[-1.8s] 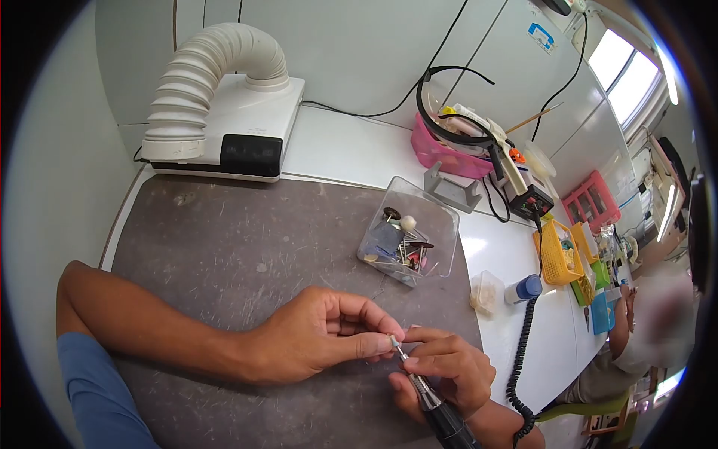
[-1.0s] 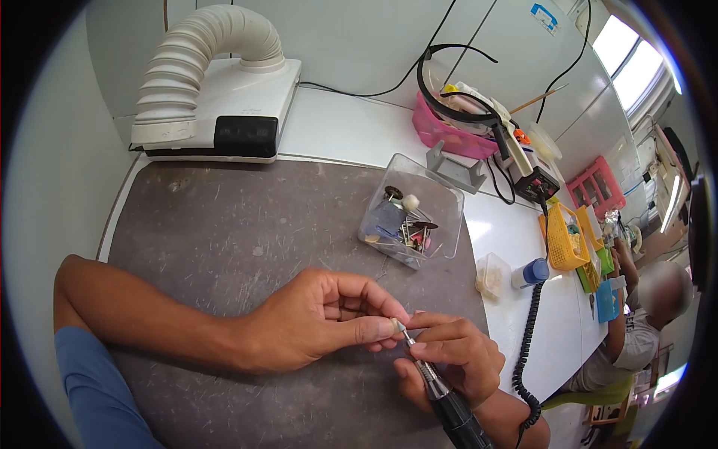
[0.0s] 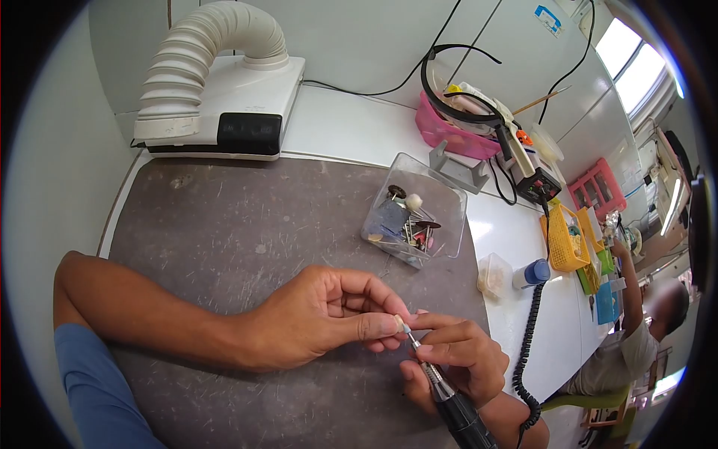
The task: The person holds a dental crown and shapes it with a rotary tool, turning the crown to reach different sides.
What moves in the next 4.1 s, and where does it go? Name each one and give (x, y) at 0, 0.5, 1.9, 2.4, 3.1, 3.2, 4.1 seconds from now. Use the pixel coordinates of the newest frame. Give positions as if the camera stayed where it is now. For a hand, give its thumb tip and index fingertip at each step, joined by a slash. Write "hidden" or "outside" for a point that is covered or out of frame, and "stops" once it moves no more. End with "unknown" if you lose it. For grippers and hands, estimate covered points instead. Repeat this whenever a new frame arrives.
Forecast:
right hand: (396, 362)/(425, 347) (393, 364)/(420, 348) (394, 376)/(424, 361) (395, 376)/(423, 362) (394, 366)/(423, 348) stops

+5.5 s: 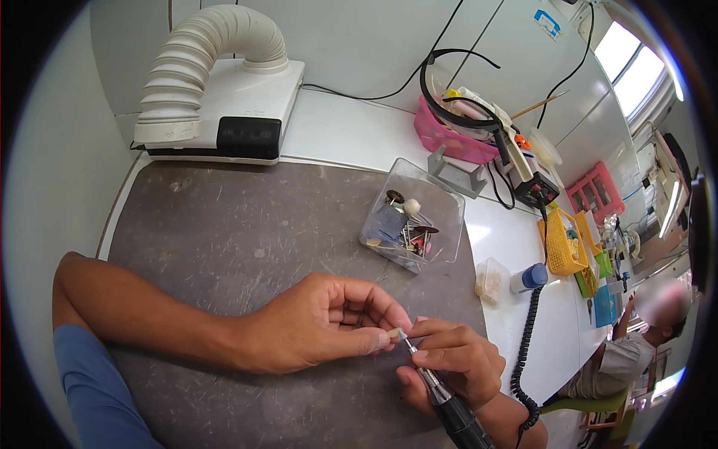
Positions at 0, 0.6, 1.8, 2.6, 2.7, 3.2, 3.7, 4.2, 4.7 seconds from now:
small ivory dental crown: (394, 332) (395, 331) (329, 365) (370, 335) (375, 331) (400, 310) (404, 319) (401, 332) (399, 329)
black and silver rotary handpiece: (449, 409) (451, 407) (467, 389) (491, 358) (490, 353) (496, 369) (487, 397) (488, 397) (482, 393)
left hand: (389, 341)/(404, 329) (390, 338)/(404, 326) (372, 310)/(366, 319) (353, 349)/(356, 337) (381, 327)/(381, 319) (395, 319)/(406, 305) (403, 328)/(410, 310) (402, 340)/(410, 324) (396, 342)/(402, 327)
right hand: (391, 369)/(418, 355) (393, 367)/(421, 353) (411, 346)/(433, 336) (420, 335)/(421, 325) (427, 323)/(425, 317) (439, 334)/(450, 317) (422, 364)/(442, 344) (424, 364)/(444, 346) (418, 361)/(437, 345)

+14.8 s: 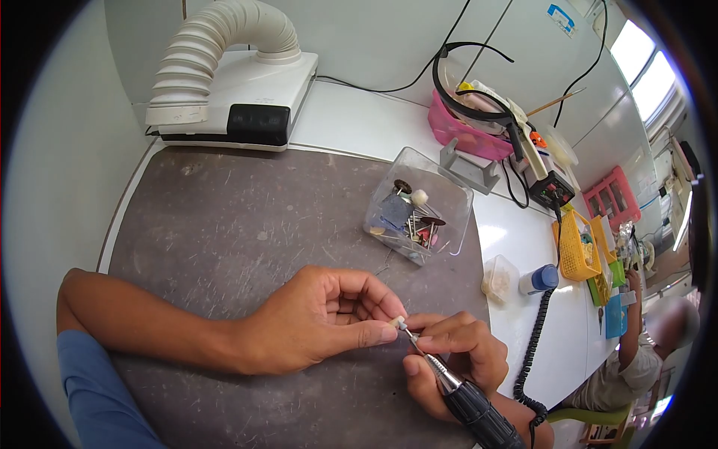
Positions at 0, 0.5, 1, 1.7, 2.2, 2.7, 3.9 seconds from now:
black and silver rotary handpiece: (464, 402) (465, 401) (464, 401) (468, 397) (468, 397) (467, 399) (480, 382)
left hand: (390, 336)/(398, 321) (390, 336)/(397, 321) (390, 336)/(397, 321) (389, 336)/(397, 321) (390, 336)/(397, 321) (390, 336)/(397, 321) (389, 323)/(398, 306)

